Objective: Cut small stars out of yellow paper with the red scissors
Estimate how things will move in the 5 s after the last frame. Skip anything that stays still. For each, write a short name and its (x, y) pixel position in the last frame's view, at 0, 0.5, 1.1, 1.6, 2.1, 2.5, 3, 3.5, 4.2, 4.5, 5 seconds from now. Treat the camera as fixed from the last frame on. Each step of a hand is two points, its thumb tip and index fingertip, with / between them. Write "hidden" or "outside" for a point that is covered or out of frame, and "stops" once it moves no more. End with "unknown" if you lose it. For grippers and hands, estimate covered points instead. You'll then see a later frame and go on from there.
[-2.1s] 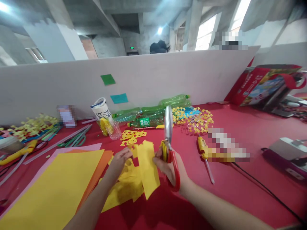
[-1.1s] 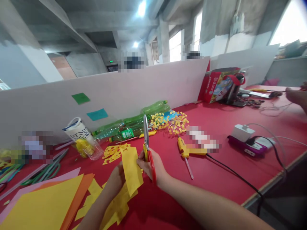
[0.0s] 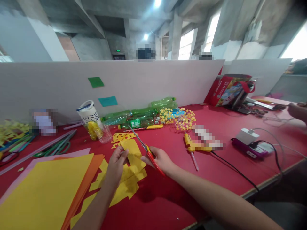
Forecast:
red-handled scissors: (147, 150) (150, 157) (150, 157) (148, 159) (148, 159) (144, 165) (144, 165) (143, 166) (143, 165) (147, 157) (147, 160)
yellow paper strip with star outlines: (134, 155) (125, 157) (116, 155) (119, 158) (112, 156) (106, 154) (104, 156) (105, 157) (106, 157) (110, 144) (114, 158)
left hand: (130, 150)/(129, 150) (118, 147)/(117, 148) (114, 145)/(113, 146) (118, 146)/(118, 146) unknown
right hand: (142, 159)/(151, 160) (144, 163)/(155, 163) (146, 164)/(156, 164) (142, 163)/(152, 169) (143, 156)/(146, 172) (135, 167)/(145, 176) (136, 168)/(146, 180) (136, 169)/(145, 180) (135, 170)/(145, 180) (140, 161)/(149, 171) (141, 166)/(151, 172)

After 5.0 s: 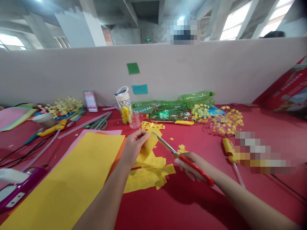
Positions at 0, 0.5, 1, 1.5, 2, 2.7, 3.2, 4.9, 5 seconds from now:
red-handled scissors: (180, 157) (180, 159) (179, 159) (179, 160) (179, 159) (178, 163) (178, 163) (185, 159) (184, 159)
yellow paper strip with star outlines: (148, 145) (147, 147) (147, 148) (147, 148) (148, 148) (160, 150) (160, 150) (155, 142) (154, 142)
left hand: (150, 134)/(150, 136) (151, 136)/(150, 138) (152, 137)/(151, 138) (152, 137)/(151, 138) (151, 136)/(150, 139) (153, 136)/(153, 144) (153, 137)/(153, 143) (166, 153)/(163, 151) (169, 155)/(168, 157)
right hand: (173, 162)/(183, 171) (175, 163)/(182, 175) (173, 162)/(183, 175) (172, 164)/(183, 175) (172, 165)/(182, 173) (170, 164)/(177, 178) (170, 163)/(179, 180) (182, 155)/(186, 179) (181, 155)/(184, 176)

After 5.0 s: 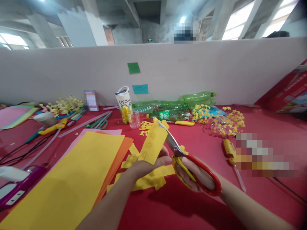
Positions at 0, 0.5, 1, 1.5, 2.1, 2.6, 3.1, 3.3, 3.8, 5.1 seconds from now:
red-handled scissors: (184, 160) (177, 161) stops
yellow paper strip with star outlines: (153, 142) (139, 137) (134, 138) (135, 136) (135, 137) (136, 137) (137, 136) (136, 137) (137, 144) (137, 141)
left hand: (169, 156)/(167, 158) (147, 138)/(157, 140) (147, 134)/(151, 136) (146, 135)/(148, 145) (148, 135)/(151, 146) (148, 136)/(151, 146) (148, 135)/(151, 146) (147, 135)/(151, 144) (152, 137)/(154, 152) (151, 137)/(156, 147)
right hand: (180, 156)/(183, 177) (168, 165)/(180, 173) (167, 168)/(179, 175) (166, 171)/(178, 176) (168, 170)/(177, 178) (169, 165)/(179, 179) (168, 165)/(179, 179) (167, 167)/(179, 178) (170, 166)/(177, 180) (169, 164)/(180, 178)

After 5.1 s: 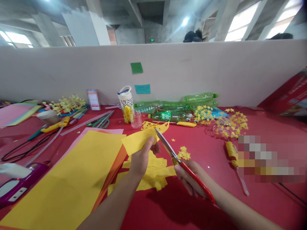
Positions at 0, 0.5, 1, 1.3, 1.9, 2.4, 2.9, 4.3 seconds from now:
yellow paper strip with star outlines: (139, 141) (137, 125) (138, 123) (140, 122) (141, 122) (143, 121) stops
left hand: (153, 137)/(157, 148) (150, 134)/(147, 140) (147, 133)/(147, 135) (148, 134)/(150, 136) (147, 134)/(148, 132) (148, 135)/(148, 132) stops
right hand: (171, 165)/(182, 180) (169, 166)/(180, 178) (171, 167)/(179, 180) (171, 170)/(180, 180) (170, 171)/(180, 180) (170, 171)/(183, 181) (170, 169)/(181, 181) (170, 173)/(183, 182)

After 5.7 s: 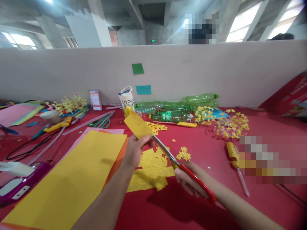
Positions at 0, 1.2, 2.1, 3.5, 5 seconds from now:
yellow paper strip with star outlines: (138, 126) (139, 134) (146, 122) (161, 125) (155, 121)
left hand: (150, 136)/(152, 136) (155, 138)/(158, 141) (150, 135)/(151, 136) (149, 134)/(148, 140) (150, 137)/(151, 141)

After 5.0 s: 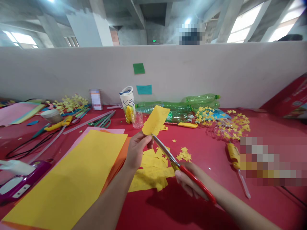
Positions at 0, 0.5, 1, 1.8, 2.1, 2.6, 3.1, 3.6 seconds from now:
yellow paper strip with star outlines: (156, 121) (153, 121) (154, 122) (164, 129) (166, 137) (167, 142) (165, 144) (165, 144)

